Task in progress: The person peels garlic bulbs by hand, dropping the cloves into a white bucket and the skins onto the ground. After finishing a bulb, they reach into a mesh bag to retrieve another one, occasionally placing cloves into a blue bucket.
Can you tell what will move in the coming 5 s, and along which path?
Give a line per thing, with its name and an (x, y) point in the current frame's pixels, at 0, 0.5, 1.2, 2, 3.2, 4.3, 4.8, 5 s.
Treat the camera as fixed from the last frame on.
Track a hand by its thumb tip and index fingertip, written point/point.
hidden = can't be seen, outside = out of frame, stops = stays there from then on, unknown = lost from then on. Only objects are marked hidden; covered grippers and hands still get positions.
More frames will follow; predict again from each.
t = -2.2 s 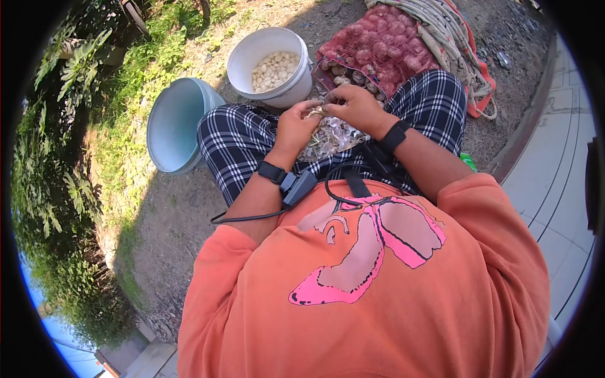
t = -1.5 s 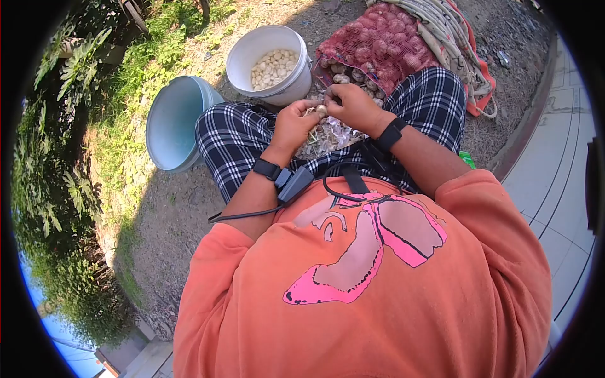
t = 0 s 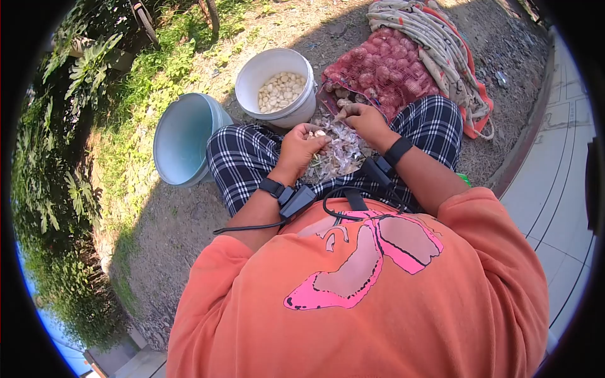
partly peeled garlic bulb: (318, 134) (319, 140) (322, 133) (322, 138) (323, 139) (314, 145) (298, 142) (297, 142)
peeled garlic clove: hidden hidden hidden hidden hidden (324, 130) (310, 125) (308, 125)
left hand: (328, 139)/(322, 132) (328, 146)/(320, 137) (328, 138)/(323, 127) (325, 143)/(321, 135) (322, 143)/(322, 135) (317, 130)/(325, 131) (301, 125)/(313, 124) (299, 125)/(310, 124)
right hand: (343, 116)/(340, 115) (333, 138)/(330, 135) (338, 127)/(336, 124) (332, 137)/(334, 136) (332, 136)/(333, 135) (325, 138)/(320, 126) (322, 115)/(309, 118) (320, 112)/(307, 117)

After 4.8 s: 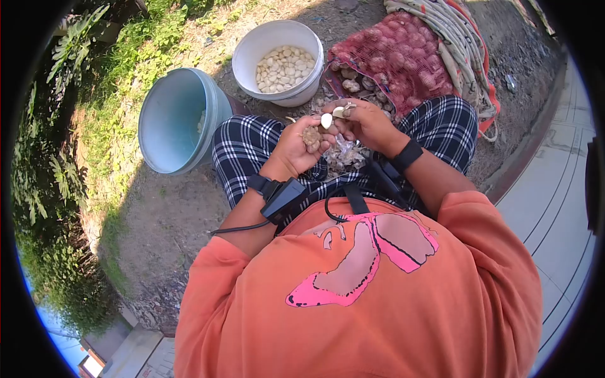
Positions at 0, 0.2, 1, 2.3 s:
partly peeled garlic bulb: (311, 138) (310, 138) (254, 137) (228, 141)
peeled garlic clove: (326, 120) (324, 120) (263, 107) hidden
left hand: (317, 119)/(330, 119) (313, 119)/(326, 118) (250, 113)/(261, 113) (232, 139)/(233, 121)
right hand: (343, 112)/(327, 112) (340, 107)/(324, 110) (342, 125)/(326, 105) (331, 109)/(322, 106)

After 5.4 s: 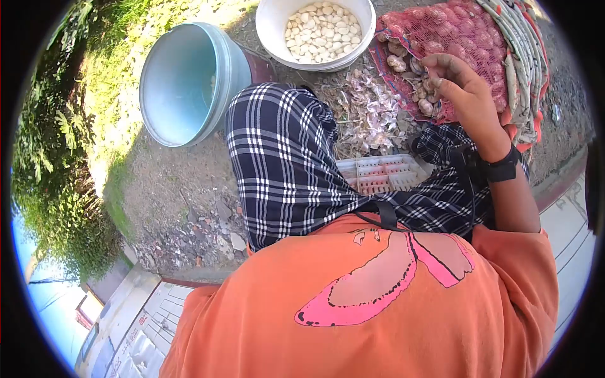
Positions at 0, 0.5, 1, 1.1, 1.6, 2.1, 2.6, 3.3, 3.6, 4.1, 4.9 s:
partly peeled garlic bulb: hidden hidden hidden (249, 214) (291, 198) (351, 179) (360, 154) (356, 157) (347, 147) (350, 150) (359, 157)
right hand: (437, 84)/(424, 63) (443, 147)/(438, 131) (439, 168)/(437, 151) (426, 161)/(421, 142) (377, 153)/(371, 138) (374, 174)/(368, 156) (372, 158)/(370, 145) (380, 156)/(371, 151) (394, 141)/(376, 136) (394, 133)/(378, 143) (523, 180)/(523, 177)

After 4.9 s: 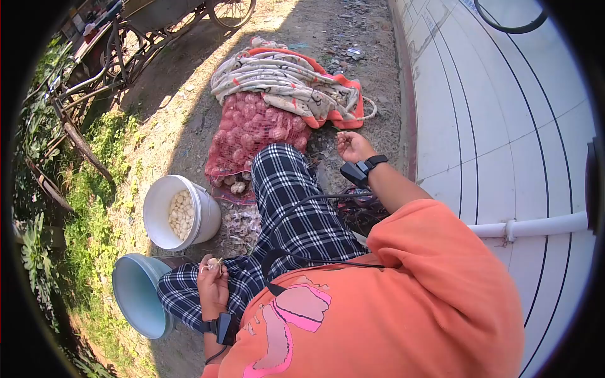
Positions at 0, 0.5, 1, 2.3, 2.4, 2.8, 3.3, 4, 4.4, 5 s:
right hand: (342, 130)/(339, 130) (351, 91)/(345, 92) (405, 15)/(402, 16) (216, 263)/(230, 264) (215, 262)/(229, 265) (213, 243)/(221, 254) (220, 253)/(223, 255) (228, 256)/(229, 252) (222, 253)/(220, 252) (224, 252)/(229, 247)

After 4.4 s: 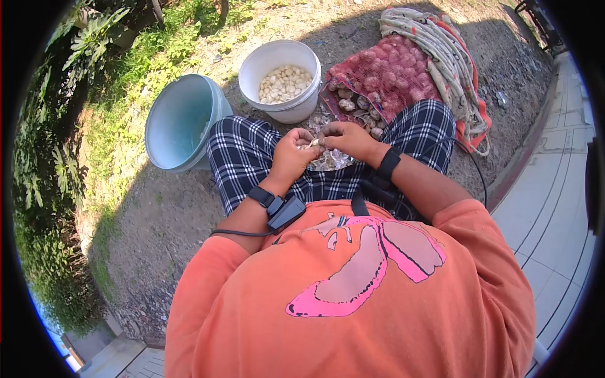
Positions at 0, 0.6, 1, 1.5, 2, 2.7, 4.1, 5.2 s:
peeled garlic clove: hidden hidden hidden hidden (325, 137) (343, 131) (269, 93) hidden
left hand: (319, 149)/(313, 141) (319, 151)/(315, 144) (322, 149)/(324, 139) (318, 145)/(317, 133) (324, 146)/(320, 133) (319, 139)/(319, 130) (326, 145)/(327, 138) (328, 153)/(326, 141)
right hand: (324, 142)/(321, 139) (325, 142)/(329, 142) (326, 136)/(323, 138) (345, 112)/(338, 121) (325, 126)/(325, 141) (335, 123)/(329, 129) (258, 80)/(255, 90) (322, 146)/(323, 144)

